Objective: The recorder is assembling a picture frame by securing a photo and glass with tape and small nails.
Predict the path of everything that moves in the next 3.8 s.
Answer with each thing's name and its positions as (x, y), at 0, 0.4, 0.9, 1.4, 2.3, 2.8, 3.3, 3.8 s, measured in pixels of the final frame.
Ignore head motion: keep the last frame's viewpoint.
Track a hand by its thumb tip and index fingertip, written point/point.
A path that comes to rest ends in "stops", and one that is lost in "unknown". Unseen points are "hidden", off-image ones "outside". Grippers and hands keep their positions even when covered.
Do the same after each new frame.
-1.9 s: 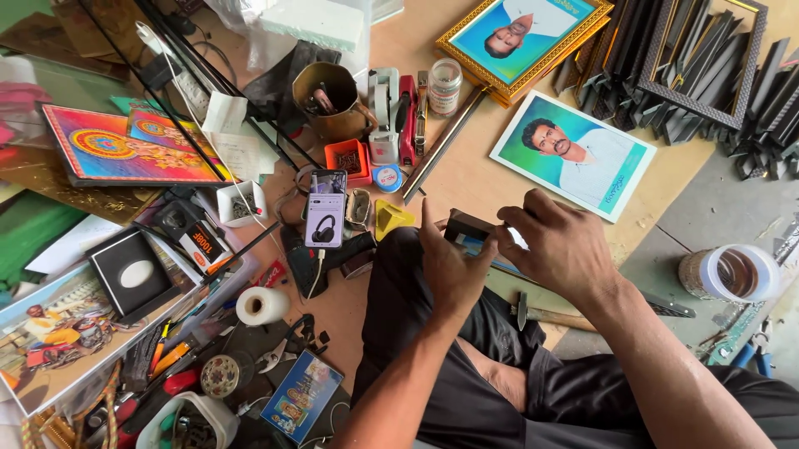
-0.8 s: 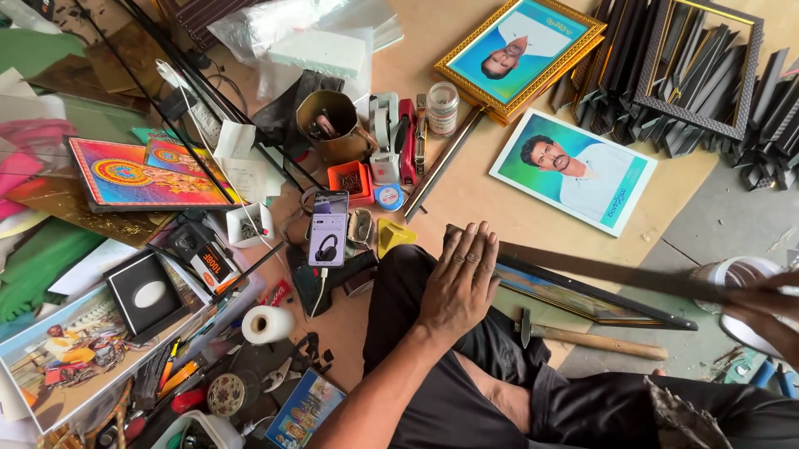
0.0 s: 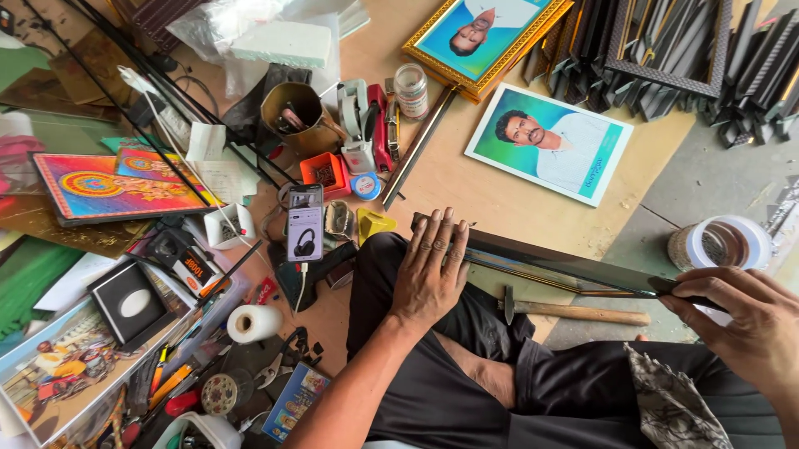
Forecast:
black picture frame with photo: (539, 266) (536, 263) (528, 262) (530, 264) (539, 258) (525, 253) (531, 266) (512, 266)
roll of black tape: (709, 299) (707, 297) (706, 302) (699, 300) (700, 292) (694, 302) (696, 294) (668, 297)
left hand: (467, 261)/(462, 221) (465, 261)/(460, 221) (463, 258)/(473, 224) (467, 260)/(482, 227) (649, 330)/(672, 276) (575, 285)/(591, 248) (410, 241)/(381, 207) (423, 222)/(424, 227)
right hand: (670, 302)/(679, 287) (666, 302)/(673, 286) (664, 296)/(672, 285) (660, 299)/(667, 286) (663, 300)/(690, 276) (662, 293)/(661, 283) (653, 290)/(658, 291) (626, 294)/(635, 285)

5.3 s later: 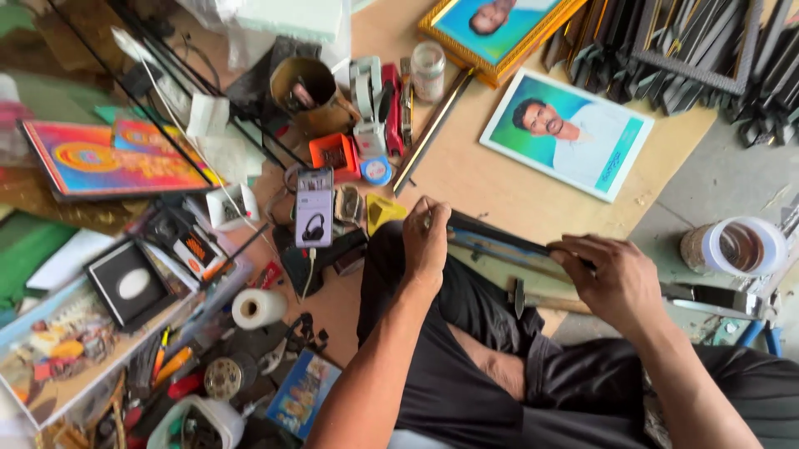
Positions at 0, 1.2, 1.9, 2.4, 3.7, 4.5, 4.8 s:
black picture frame with photo: (537, 259) (577, 270) (568, 265) (573, 259) (563, 258) (540, 241) (543, 236)
roll of black tape: (717, 301) (717, 301) (717, 301) (717, 301) (735, 301) (506, 168) (507, 170)
left hand: (445, 202)/(446, 218) (448, 200)/(457, 188) (444, 205)/(457, 183) (447, 201)/(460, 213) (608, 258)/(614, 247) (515, 179)/(479, 170) (502, 174)/(470, 173)
right hand: (558, 258)/(557, 248) (498, 231)/(491, 221) (470, 226)/(456, 210) (493, 235)/(480, 198) (714, 306)/(753, 270) (530, 195)/(557, 187) (545, 240)/(607, 169)

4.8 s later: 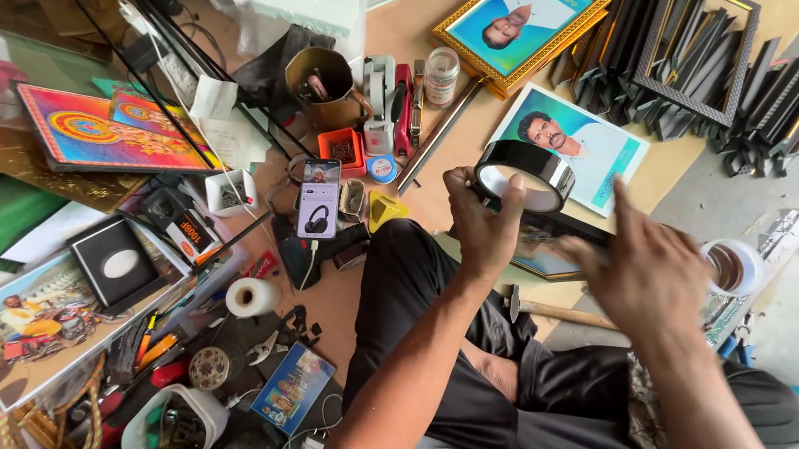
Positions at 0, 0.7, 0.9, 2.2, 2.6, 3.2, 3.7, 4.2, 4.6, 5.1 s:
black picture frame with photo: (556, 243) (542, 255) (542, 253) (578, 249) (571, 248) (588, 261) (588, 256) (591, 258) (600, 258) (579, 243)
roll of black tape: (524, 177) (518, 183) (538, 200) (680, 257) (684, 260) (718, 277) (749, 293) (765, 310) (770, 301) (758, 296)
left hand: (520, 180)/(485, 178) (514, 186)/(484, 180) (513, 196)/(481, 186) (537, 211)/(497, 179) (479, 186)/(502, 172) (561, 243)/(574, 205) (549, 233)/(568, 204) (563, 245)/(575, 213) (567, 240)/(591, 215) (682, 343)/(702, 262)
right hand: (557, 247)/(619, 182) (525, 199)/(547, 134) (544, 216)/(542, 157) (656, 273)/(588, 240) (651, 272)/(592, 234) (672, 275)/(644, 247) (701, 297)/(704, 282) (704, 309)/(707, 295) (706, 304)/(713, 291) (694, 292)/(736, 268)

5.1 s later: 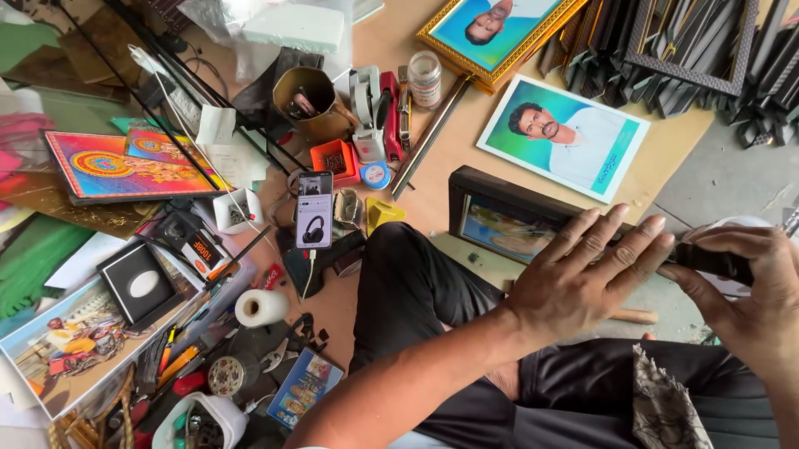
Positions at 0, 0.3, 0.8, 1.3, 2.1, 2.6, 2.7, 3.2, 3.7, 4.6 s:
black picture frame with photo: (543, 227) (542, 225) (540, 225) (543, 239) (525, 235) (527, 232) (530, 231) (526, 229) (526, 234) (516, 234)
roll of black tape: (722, 267) (720, 265) (716, 266) (691, 268) (649, 260) (654, 261) stops
left hand: (654, 321)/(664, 236) (657, 329)/(681, 252) (648, 310)/(668, 237) (489, 221)/(468, 169) (464, 180)/(464, 194) (458, 173)/(461, 189) (458, 173)/(460, 190) (453, 173)/(454, 190) (452, 173)/(455, 188) (449, 173)/(463, 142)
right hand: (665, 268)/(704, 240) (661, 268)/(702, 236) (666, 274)/(683, 259) (657, 275)/(660, 265) (619, 253)/(635, 249) (590, 242)/(599, 232) (583, 240)/(591, 229) (561, 231)/(569, 225) (543, 228)/(545, 215) (492, 208)/(499, 196)

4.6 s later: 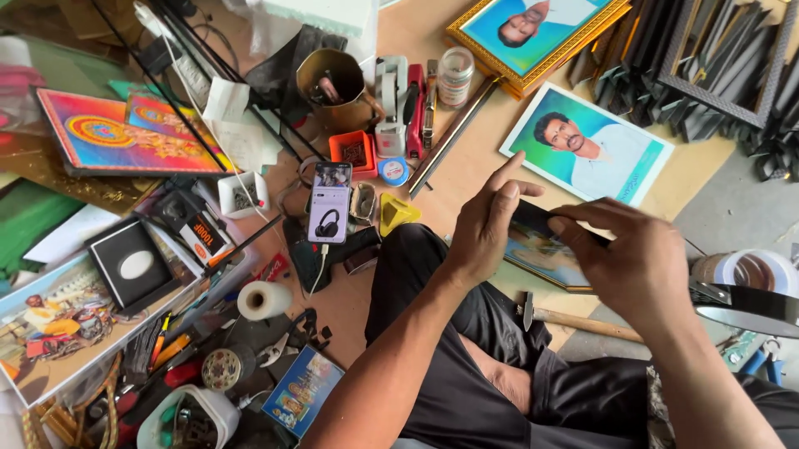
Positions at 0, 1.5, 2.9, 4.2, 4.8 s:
black picture frame with photo: (574, 256) (600, 256) (566, 251) (549, 269) (570, 275)
roll of black tape: (753, 308) (753, 308) (759, 284) (462, 213) (469, 213)
left hand: (508, 184)/(519, 151) (504, 167)/(515, 188) (689, 271)/(672, 238) (462, 211)/(441, 195) (455, 207)/(425, 183)
right hand: (552, 226)/(557, 213) (535, 206)/(528, 173) (748, 288)/(768, 287) (574, 287)/(622, 227) (477, 238)/(510, 173)

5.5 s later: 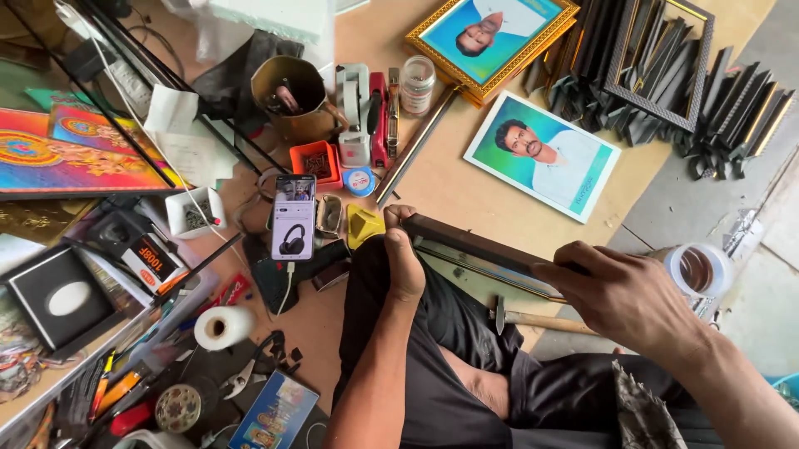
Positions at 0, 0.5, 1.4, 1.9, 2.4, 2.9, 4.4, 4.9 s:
black picture frame with photo: (512, 264) (489, 264) (509, 274) (538, 284) (530, 276) (527, 272) (531, 261) (548, 269)
roll of black tape: (577, 274) hidden hidden (704, 303) (714, 333) (697, 326) (694, 317) (703, 307)
left hand: (387, 235)/(411, 218) (400, 225)/(408, 220) (453, 241)/(436, 212) (491, 260)/(487, 224) (494, 267)/(486, 228) (494, 268)/(494, 232) (633, 320)/(658, 288) (491, 253)/(485, 212)
right hand: (564, 288)/(536, 266) (550, 284)/(500, 254) (549, 280)/(507, 252) (658, 301)/(656, 285) (666, 330)/(674, 322) (656, 326)/(660, 317) (658, 306)/(667, 300) (667, 312)/(667, 300)

